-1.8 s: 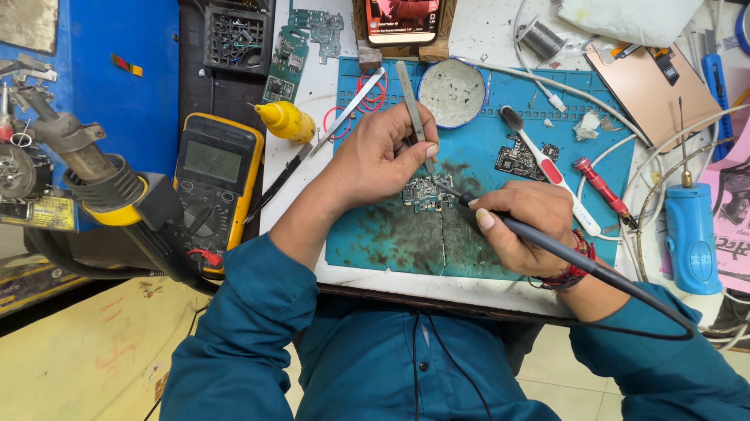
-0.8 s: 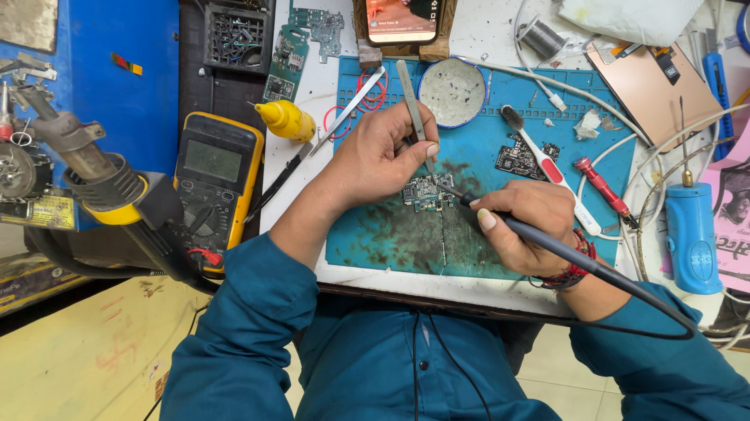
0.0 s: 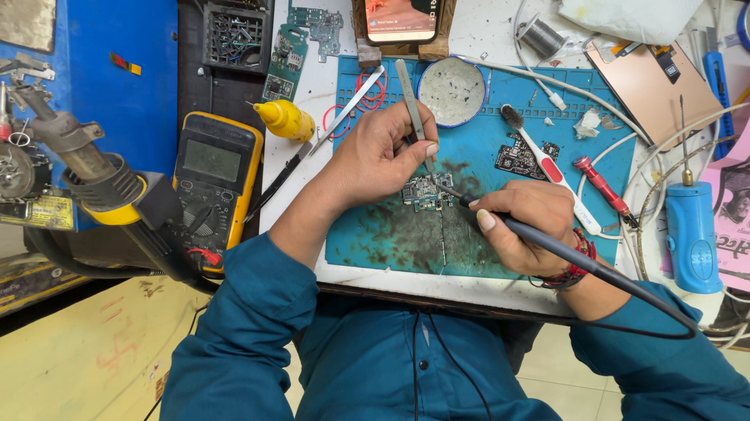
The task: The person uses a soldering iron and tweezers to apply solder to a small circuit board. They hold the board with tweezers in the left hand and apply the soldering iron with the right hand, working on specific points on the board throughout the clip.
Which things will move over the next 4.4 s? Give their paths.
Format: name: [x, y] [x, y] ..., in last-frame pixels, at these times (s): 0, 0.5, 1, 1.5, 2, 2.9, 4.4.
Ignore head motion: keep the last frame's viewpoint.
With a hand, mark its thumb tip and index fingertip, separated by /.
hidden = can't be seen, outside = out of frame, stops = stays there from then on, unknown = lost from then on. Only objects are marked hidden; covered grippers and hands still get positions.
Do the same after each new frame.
dark grey soldering iron: [539, 237] [538, 238] [538, 237] [536, 234] [536, 234] [525, 218] [479, 219]
metal tweezers: [415, 115] [415, 116] [415, 116] [415, 116] [415, 116] [399, 121] [395, 102]
left hand: [430, 149]/[428, 141] [429, 150]/[427, 142] [429, 150]/[428, 141] [429, 149]/[428, 141] [430, 149]/[429, 141] [416, 140]/[413, 130] [424, 102]/[420, 97]
right hand: [483, 211]/[481, 208] [482, 211]/[482, 208] [483, 210]/[482, 206] [480, 209]/[480, 205] [481, 210]/[480, 203] [480, 188]/[477, 171] [442, 206]/[458, 177]

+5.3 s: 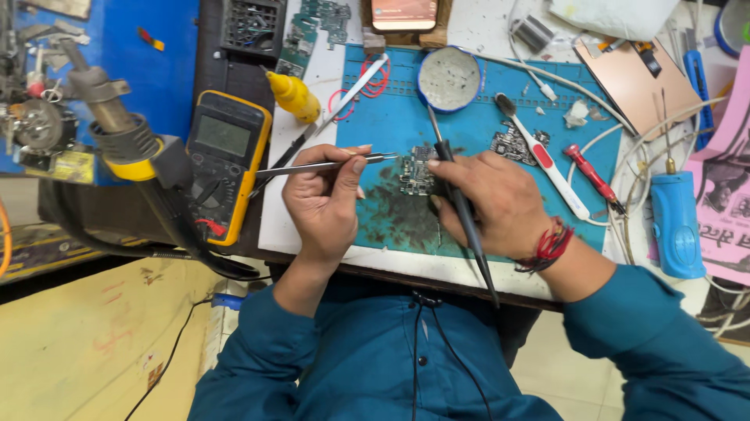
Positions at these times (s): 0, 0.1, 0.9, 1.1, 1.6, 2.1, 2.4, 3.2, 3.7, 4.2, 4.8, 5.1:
dark grey soldering iron: [459, 201] [452, 193] [499, 207] [495, 204] [517, 209] [510, 215] [509, 215] [504, 215] stops
metal tweezers: [326, 165] [328, 167] [360, 169] [365, 172] [367, 176] [363, 176] [362, 175] [369, 176] stops
small green circuit board: [418, 171] [417, 172] [415, 155] stops
left hand: [360, 161]/[347, 152] [362, 165]/[349, 155] [393, 165]/[386, 162] [398, 169]/[393, 166] stops
right hand: [439, 202]/[432, 165] [435, 200]/[426, 156] [466, 187]/[477, 173] [464, 187]/[473, 171] [468, 191]/[479, 183] [459, 200]/[470, 189] [458, 201]/[469, 189] [450, 205]/[462, 190] stops

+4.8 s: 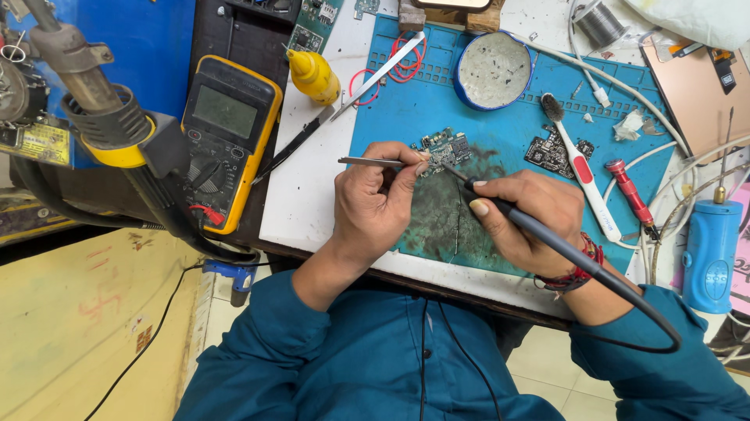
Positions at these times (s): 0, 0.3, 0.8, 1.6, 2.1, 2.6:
dark grey soldering iron: [526, 223] [526, 225] [527, 225] [532, 223] [545, 204] [600, 186]
metal tweezers: [386, 163] [386, 162] [387, 163] [387, 162] [384, 165] [407, 184]
left hand: [420, 162]/[416, 157] [422, 161]/[417, 157] [422, 161]/[418, 157] [420, 160]/[415, 156] [419, 166]/[413, 160] [441, 193]/[437, 184]
right hand: [473, 202]/[483, 189] [473, 202]/[483, 190] [473, 201]/[482, 189] [482, 195]/[492, 182] [504, 184]/[516, 164] [580, 171]/[574, 158]

